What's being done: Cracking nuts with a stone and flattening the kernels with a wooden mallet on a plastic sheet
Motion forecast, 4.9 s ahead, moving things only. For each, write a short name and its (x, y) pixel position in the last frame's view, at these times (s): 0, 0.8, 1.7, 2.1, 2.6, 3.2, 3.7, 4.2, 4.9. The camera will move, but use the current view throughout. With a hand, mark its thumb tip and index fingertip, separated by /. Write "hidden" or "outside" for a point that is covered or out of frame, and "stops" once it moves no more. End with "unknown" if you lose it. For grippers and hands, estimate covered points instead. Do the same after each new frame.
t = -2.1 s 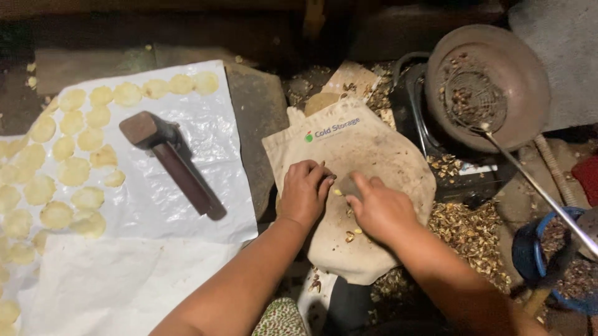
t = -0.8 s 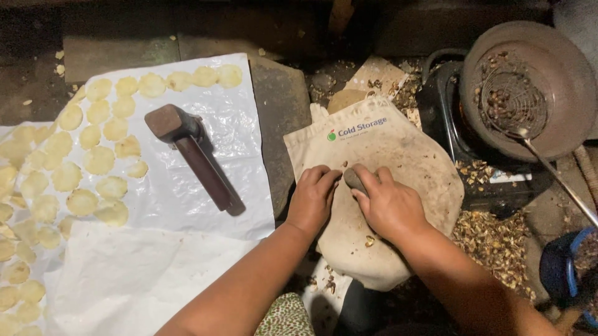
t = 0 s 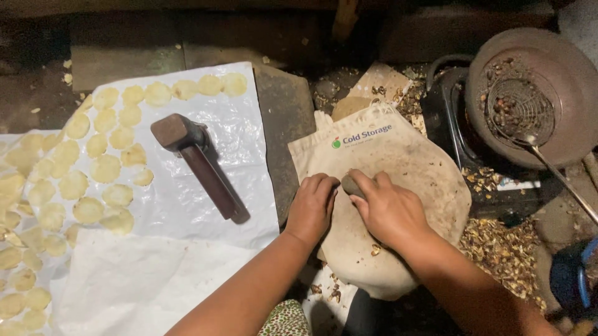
rounded grey stone: (356, 185) (366, 187) (362, 177) (394, 162) (396, 171) stops
handful of nut kernels: (342, 198) (342, 198) (342, 198) (342, 198) (342, 198) (342, 198) (342, 198) (342, 198) (457, 255)
left hand: (337, 193)/(339, 184) (340, 189)/(345, 170) (341, 200)/(335, 170) (343, 202)/(340, 174) (348, 193)/(350, 187) (366, 220)/(373, 225) (354, 210)/(359, 215) (358, 227)/(363, 220) (459, 235)/(471, 222)
right hand: (358, 201)/(357, 174) (362, 196)/(370, 181) (355, 188)/(362, 165) (385, 182)/(383, 154) (467, 208)/(473, 188) outside outside outside (530, 285)/(514, 250)

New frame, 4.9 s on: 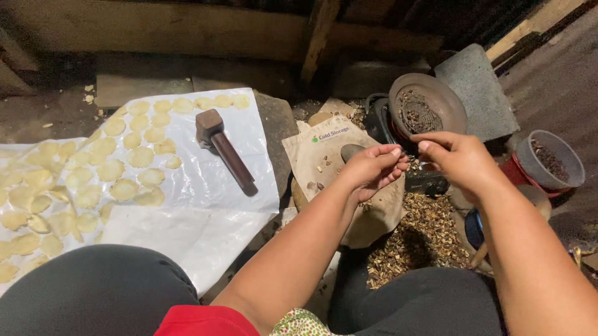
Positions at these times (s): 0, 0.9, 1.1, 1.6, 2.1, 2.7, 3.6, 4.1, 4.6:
handful of nut kernels: (395, 153) (401, 146) (408, 147) (349, 143) (347, 173) (349, 176) (350, 176) (341, 171) (317, 161)
left hand: (396, 153)/(401, 150) (405, 155)/(399, 145) (409, 154)/(404, 146) (352, 144)/(353, 136) (336, 172)/(337, 173) (343, 177)/(339, 172) (345, 177)/(343, 176) (336, 168)/(340, 169) (317, 166)/(314, 162)
right hand: (424, 150)/(417, 142) (405, 145)/(400, 160) (412, 144)/(402, 158) (410, 185)/(409, 187) (369, 177)/(371, 173) (367, 171)/(364, 169) (360, 180)/(357, 177) (370, 181)/(364, 175) (347, 186)/(345, 182)

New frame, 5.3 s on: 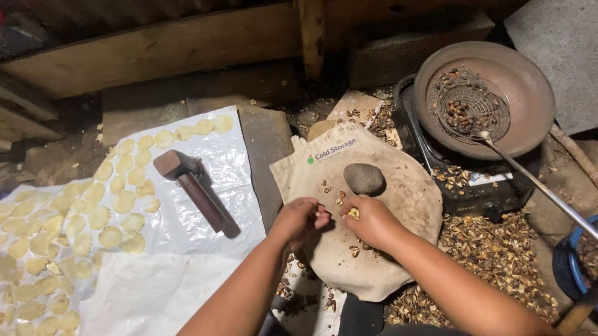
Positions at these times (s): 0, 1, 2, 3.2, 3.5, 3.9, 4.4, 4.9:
wooden mallet: (189, 184) (204, 178) (209, 107) (156, 66) (210, 136) (145, 58) (190, 114) (140, 80)
handful of nut kernels: (353, 213) (176, 160) (205, 141) (196, 142) (194, 142) (193, 143) (183, 145) (173, 148)
left hand: (314, 202)/(317, 203) (177, 157)/(183, 151) (214, 142)/(209, 140) (203, 142)/(198, 141) (182, 153)/(183, 148) (200, 145)/(190, 135) (172, 157)/(174, 153) (176, 147)/(176, 146)
right hand: (348, 223)/(344, 218) (201, 186)/(215, 176) (202, 109)/(227, 118) (164, 77)/(173, 77) (203, 144)/(228, 138) (154, 66)/(162, 71) (182, 129)/(213, 122) (146, 88)/(159, 91)

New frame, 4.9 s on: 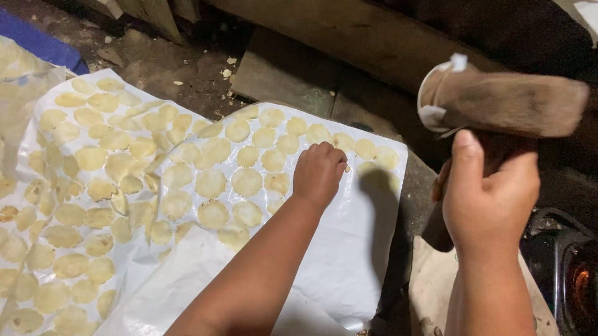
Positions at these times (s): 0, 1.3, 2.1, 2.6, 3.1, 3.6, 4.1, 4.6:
wooden mallet: (488, 140) (370, 181) (360, 167) (317, 171) (306, 168) (315, 175) (335, 241) (335, 241)
left hand: (341, 163)/(342, 162) (317, 168)/(318, 165) (299, 172)/(300, 160) (264, 156)/(253, 144) (263, 159)/(252, 143) (267, 153)/(250, 130) (260, 134)/(242, 118) (434, 318)/(460, 301)
right hand: (460, 139)/(471, 152) (355, 181)/(373, 186) (344, 171)/(362, 176) (307, 177)/(332, 174) (296, 171)/(322, 168) (307, 187)/(329, 186) outside/(512, 321) outside

